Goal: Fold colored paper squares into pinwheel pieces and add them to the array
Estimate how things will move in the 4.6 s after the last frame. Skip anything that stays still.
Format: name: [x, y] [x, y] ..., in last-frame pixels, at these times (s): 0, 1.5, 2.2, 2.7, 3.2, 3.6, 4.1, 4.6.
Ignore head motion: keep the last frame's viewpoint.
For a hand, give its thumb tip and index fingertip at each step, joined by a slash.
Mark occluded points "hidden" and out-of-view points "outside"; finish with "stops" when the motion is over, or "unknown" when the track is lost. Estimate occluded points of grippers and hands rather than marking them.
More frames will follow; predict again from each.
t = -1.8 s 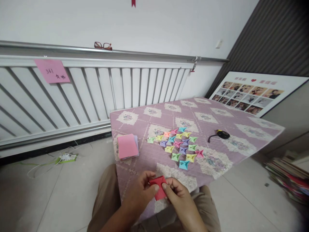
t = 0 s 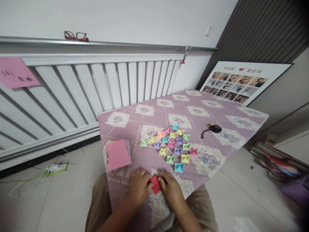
left hand: [152, 183]/[151, 181] [152, 183]/[150, 185] [150, 188]/[150, 188] [150, 195]/[156, 187] [147, 193]/[151, 185] [151, 183]/[150, 180] [151, 184]/[152, 180] [149, 182]/[151, 184]
right hand: [160, 177]/[157, 176] [162, 186]/[160, 188] [165, 192]/[159, 188] [165, 198]/[156, 187] [162, 199]/[156, 189] [162, 187]/[161, 184] [162, 186]/[162, 183] [161, 185]/[160, 186]

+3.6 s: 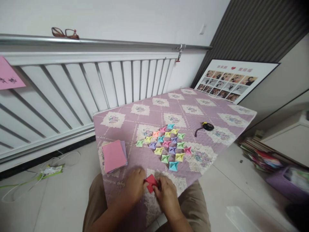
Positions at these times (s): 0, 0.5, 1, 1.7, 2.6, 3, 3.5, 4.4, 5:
left hand: [146, 182]/[145, 179] [146, 183]/[147, 179] [144, 181]/[146, 183] [145, 188]/[146, 188] [144, 181]/[143, 184] [144, 181]/[142, 184] [145, 181]/[144, 181] [141, 192]/[146, 185] [145, 185]/[147, 184]
right hand: [157, 185]/[156, 182] [157, 184]/[156, 181] [156, 183]/[154, 185] [156, 187]/[153, 187] [155, 181]/[156, 187] [155, 181]/[157, 187] [156, 181]/[157, 184] [157, 201]/[151, 189] [153, 186]/[149, 182]

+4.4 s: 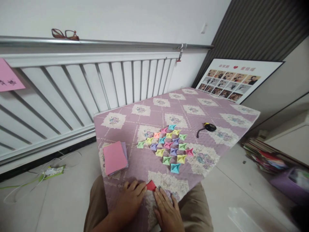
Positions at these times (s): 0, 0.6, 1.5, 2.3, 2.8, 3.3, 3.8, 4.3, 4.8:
red origami paper: [151, 186] [152, 186] [152, 183] [151, 180] [151, 179] [151, 188] [150, 199] [156, 205] [158, 208]
left hand: [142, 196]/[147, 188] [146, 188]/[148, 187] [148, 184]/[151, 184] [149, 183]/[152, 182] [152, 182]/[155, 181] unknown
right hand: [159, 205]/[152, 192] [154, 190]/[151, 185] [154, 187]/[155, 188] [157, 183]/[153, 182] [157, 184]/[152, 183] [154, 188]/[148, 188] [152, 196]/[149, 197] [158, 208]/[158, 212] [158, 211]/[161, 215]

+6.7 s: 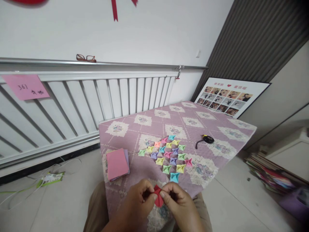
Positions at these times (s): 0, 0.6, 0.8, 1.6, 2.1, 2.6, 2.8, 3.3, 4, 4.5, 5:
red origami paper: [158, 197] [156, 194] [155, 191] [154, 191] [152, 197] stops
left hand: [153, 196]/[152, 197] [154, 196]/[155, 189] [155, 196]/[156, 201] [153, 194]/[156, 201] [149, 197]/[152, 200] [145, 195]/[147, 196] [146, 196]/[148, 195] [146, 194]/[148, 195] [145, 200]/[146, 202] [146, 208]/[150, 198] [146, 208]/[150, 198]
right hand: [159, 190]/[163, 199] [157, 188]/[159, 196] [158, 185]/[159, 192] [157, 184]/[156, 189] [153, 192]/[153, 195] [155, 197]/[151, 194] [156, 197]/[152, 195] [156, 196]/[154, 199] [157, 202]/[152, 202] [158, 207]/[152, 199] [155, 210]/[149, 201]

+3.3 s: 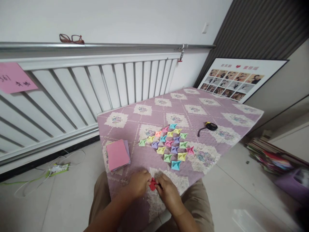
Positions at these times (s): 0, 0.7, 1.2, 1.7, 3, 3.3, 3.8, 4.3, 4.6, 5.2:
left hand: [148, 182]/[150, 183] [148, 188]/[148, 189] [148, 195]/[152, 186] [148, 195]/[152, 185] [150, 185]/[150, 186] [150, 182]/[150, 185] [147, 189]/[149, 192] [147, 186]/[147, 189] [148, 185]/[147, 188] [148, 184]/[146, 186]
right hand: [158, 184]/[156, 186] [159, 189]/[154, 189] [160, 193]/[154, 186] [157, 196]/[151, 188] [158, 185]/[155, 185] [156, 182]/[155, 185] [157, 190]/[156, 191] [156, 185]/[156, 189] [155, 183]/[157, 189] [156, 190]/[153, 183]

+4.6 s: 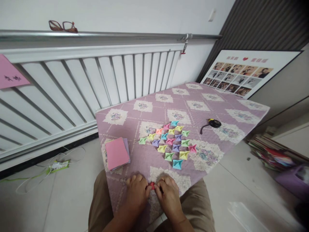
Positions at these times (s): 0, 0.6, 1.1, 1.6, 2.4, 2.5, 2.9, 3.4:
left hand: [148, 185]/[147, 188] [149, 184]/[147, 186] [148, 185]/[146, 186] [146, 187]/[148, 188] [148, 189]/[150, 191] [148, 188]/[150, 192] [145, 185]/[146, 186] [143, 189]/[147, 190]
right hand: [156, 183]/[158, 189] [157, 190]/[154, 183] [157, 202]/[151, 189] [160, 185]/[157, 184] [158, 190]/[156, 193] [157, 189]/[157, 193] [162, 186]/[162, 190] [161, 189]/[160, 192]

